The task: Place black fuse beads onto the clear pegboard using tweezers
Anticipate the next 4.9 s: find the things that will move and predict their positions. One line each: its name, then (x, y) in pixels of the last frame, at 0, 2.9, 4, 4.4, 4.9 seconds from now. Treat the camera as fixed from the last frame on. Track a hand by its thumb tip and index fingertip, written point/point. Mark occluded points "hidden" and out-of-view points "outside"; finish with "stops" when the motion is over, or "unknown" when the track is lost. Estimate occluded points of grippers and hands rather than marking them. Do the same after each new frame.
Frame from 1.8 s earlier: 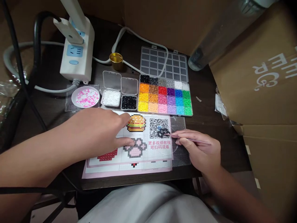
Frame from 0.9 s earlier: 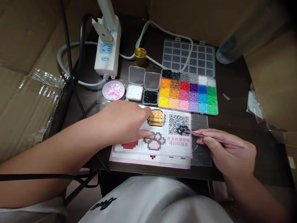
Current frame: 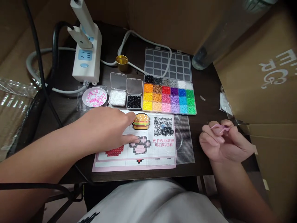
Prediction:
pink tweezers: (222, 129) (232, 148) (227, 146) stops
right hand: (227, 126)/(223, 128) (230, 139)/(235, 142) (229, 135)/(229, 137) stops

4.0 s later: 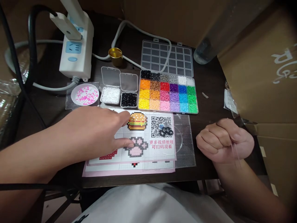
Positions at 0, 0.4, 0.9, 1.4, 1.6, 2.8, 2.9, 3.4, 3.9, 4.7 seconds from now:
pink tweezers: (234, 151) (235, 151) (234, 150) (234, 150) (234, 150) (228, 147) stops
left hand: (128, 141)/(118, 127) (128, 141)/(119, 127) (128, 139)/(118, 127) (129, 140)/(119, 126) (129, 140)/(119, 126) (132, 143)/(124, 123) (132, 143)/(124, 123) (131, 144)/(124, 124) (131, 144)/(122, 127) (128, 142)/(120, 128)
right hand: (237, 138)/(236, 140) (238, 137)/(237, 139) (236, 137)/(236, 140) (236, 136)/(236, 139) (235, 136)/(235, 139) (228, 132)/(232, 139) (228, 132)/(231, 139) (227, 131)/(231, 138) stops

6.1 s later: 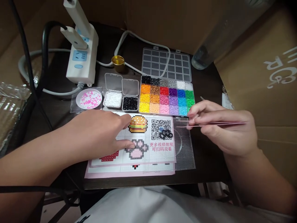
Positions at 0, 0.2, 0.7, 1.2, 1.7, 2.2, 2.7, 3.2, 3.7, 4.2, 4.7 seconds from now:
pink tweezers: (216, 125) (197, 129) (194, 131) (193, 130) (193, 129) (207, 111) (198, 101) (195, 116) (192, 118) (190, 120) (191, 120)
left hand: (128, 140)/(120, 129) (129, 141)/(119, 129) (131, 145)/(122, 129) (131, 147)/(122, 129) (129, 143)/(121, 129) (128, 140)/(122, 129) (128, 140)/(122, 129) (128, 142)/(121, 130) (130, 143)/(121, 129) (128, 139)/(120, 128) (132, 145)/(123, 128)
right hand: (197, 131)/(197, 122) (182, 137)/(181, 129) (180, 137)/(180, 136) (180, 135)/(181, 133) (178, 137)/(178, 133) (195, 115)/(195, 110) (189, 100)/(184, 99) (183, 121)/(183, 121) (180, 125)/(180, 124) stops

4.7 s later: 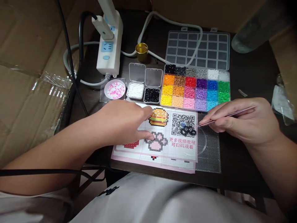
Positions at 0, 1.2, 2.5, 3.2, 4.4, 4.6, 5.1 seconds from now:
pink tweezers: (226, 116) (225, 118) (226, 119) (225, 118) (219, 122) stops
left hand: (151, 135)/(142, 118) (149, 135)/(141, 119) (145, 132)/(141, 121) (145, 131)/(141, 120) (147, 134)/(141, 119) (149, 135)/(141, 119) (150, 135)/(141, 120)
right hand: (211, 121)/(210, 120) (212, 122)/(213, 121) (211, 122)/(214, 122) (209, 123)/(210, 123) (201, 127)/(204, 128) stops

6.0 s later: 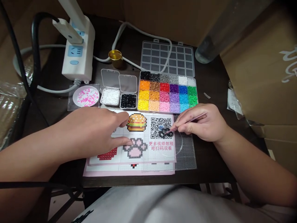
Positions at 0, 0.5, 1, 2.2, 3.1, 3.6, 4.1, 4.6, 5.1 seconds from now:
pink tweezers: (187, 123) (186, 124) (188, 125) (187, 123) (188, 123) (190, 122) (190, 122) (191, 121) (197, 112)
right hand: (172, 131)/(174, 130) (173, 132)/(174, 131) (173, 133)/(175, 132) (174, 130)/(174, 130) (175, 132)/(174, 131) (180, 129)/(179, 130) (180, 128)/(180, 130) (180, 127)/(181, 129) (185, 116)/(184, 119)

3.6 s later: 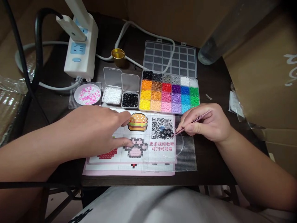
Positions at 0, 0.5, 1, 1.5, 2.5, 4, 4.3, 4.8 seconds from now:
pink tweezers: (192, 123) (192, 123) (193, 122) (199, 113) (194, 119) (189, 125) (189, 125) (186, 125)
left hand: (129, 140)/(122, 125) (127, 139)/(119, 127) (128, 138)/(119, 126) (126, 139)/(117, 126) (124, 140)/(111, 129) (127, 143)/(117, 128) stops
right hand: (181, 130)/(181, 131) (182, 129)/(182, 131) (182, 128)/(183, 130) (187, 117)/(186, 120) (178, 126)/(181, 129) (176, 132)/(178, 133) (175, 131)/(178, 132) (173, 132)/(176, 134)

